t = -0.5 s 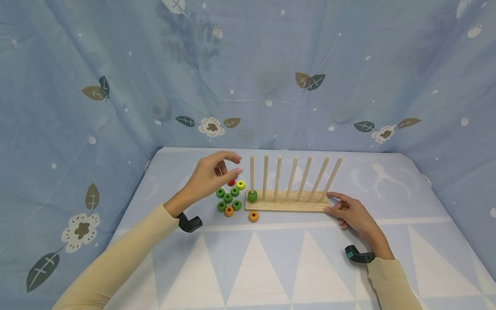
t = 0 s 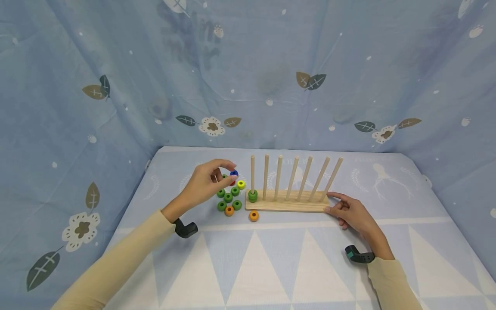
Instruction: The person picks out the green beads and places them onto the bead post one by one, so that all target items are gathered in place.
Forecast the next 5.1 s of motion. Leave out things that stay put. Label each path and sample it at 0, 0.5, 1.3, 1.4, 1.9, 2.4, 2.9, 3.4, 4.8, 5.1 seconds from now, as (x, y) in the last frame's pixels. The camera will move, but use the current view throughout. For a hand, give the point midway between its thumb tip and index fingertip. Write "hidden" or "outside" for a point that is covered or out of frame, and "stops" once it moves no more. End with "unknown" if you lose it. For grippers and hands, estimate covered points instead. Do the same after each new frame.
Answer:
left hand: (233, 174) (228, 181) (219, 187) (218, 187) (217, 189) stops

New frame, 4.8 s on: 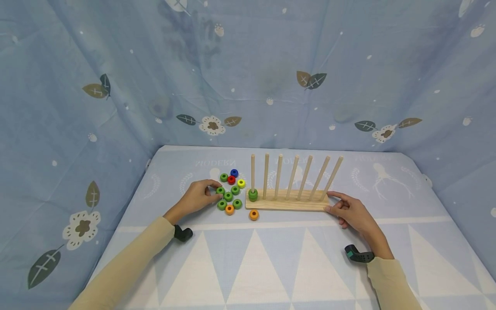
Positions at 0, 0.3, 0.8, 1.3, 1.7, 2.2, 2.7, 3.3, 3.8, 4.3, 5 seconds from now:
green wooden bead: (220, 191) (220, 189) (219, 186) (220, 182) (222, 179) (223, 175) (227, 173) (229, 169) (230, 164) (235, 163) (238, 159)
left hand: (220, 193) (219, 191) (218, 187) (219, 183) (221, 180) (223, 177) (225, 175) (228, 170) (229, 166) (235, 164) (238, 160)

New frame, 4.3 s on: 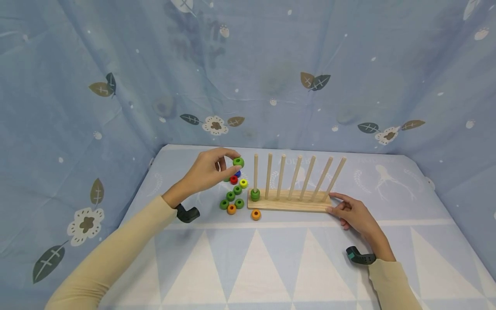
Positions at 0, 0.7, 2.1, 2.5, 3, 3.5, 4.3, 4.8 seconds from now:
green wooden bead: (238, 163) (242, 158) (250, 152) (254, 152) (256, 153) (255, 189) stops
left hand: (238, 164) (241, 160) (250, 154) (252, 154) (255, 154) (254, 156) (244, 165) (240, 169)

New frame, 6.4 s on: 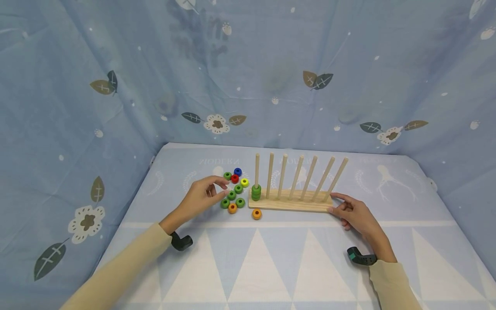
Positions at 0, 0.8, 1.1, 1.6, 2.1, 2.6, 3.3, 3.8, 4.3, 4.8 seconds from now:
left hand: (226, 189) (223, 199) (223, 201) (223, 203) (224, 204) (224, 205) (224, 205) (224, 202) (224, 200) (224, 198)

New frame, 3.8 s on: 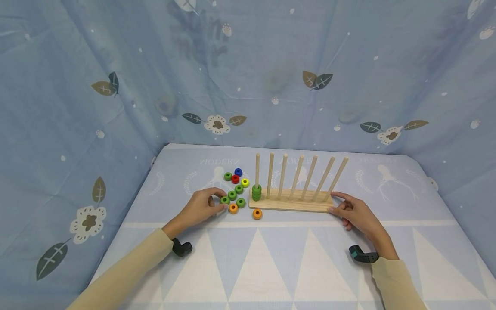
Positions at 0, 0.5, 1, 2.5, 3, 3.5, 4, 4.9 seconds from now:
green wooden bead: (225, 201) (225, 198) (226, 196) (223, 182) (223, 177) (226, 174) (228, 170) (231, 164)
left hand: (225, 203) (224, 201) (224, 198) (222, 183) (223, 179) (226, 175) (227, 171) (231, 165)

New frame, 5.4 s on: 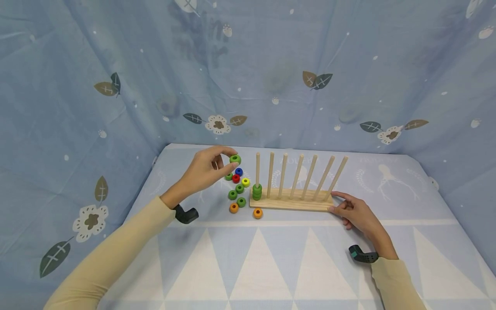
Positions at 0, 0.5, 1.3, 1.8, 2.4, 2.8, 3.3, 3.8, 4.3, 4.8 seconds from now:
green wooden bead: (235, 159) (239, 156) (247, 151) (252, 151) (256, 151) (258, 151) (257, 184) stops
left hand: (235, 161) (238, 158) (246, 153) (252, 152) (255, 152) (258, 152) (257, 153) (251, 156) (247, 159) (238, 160)

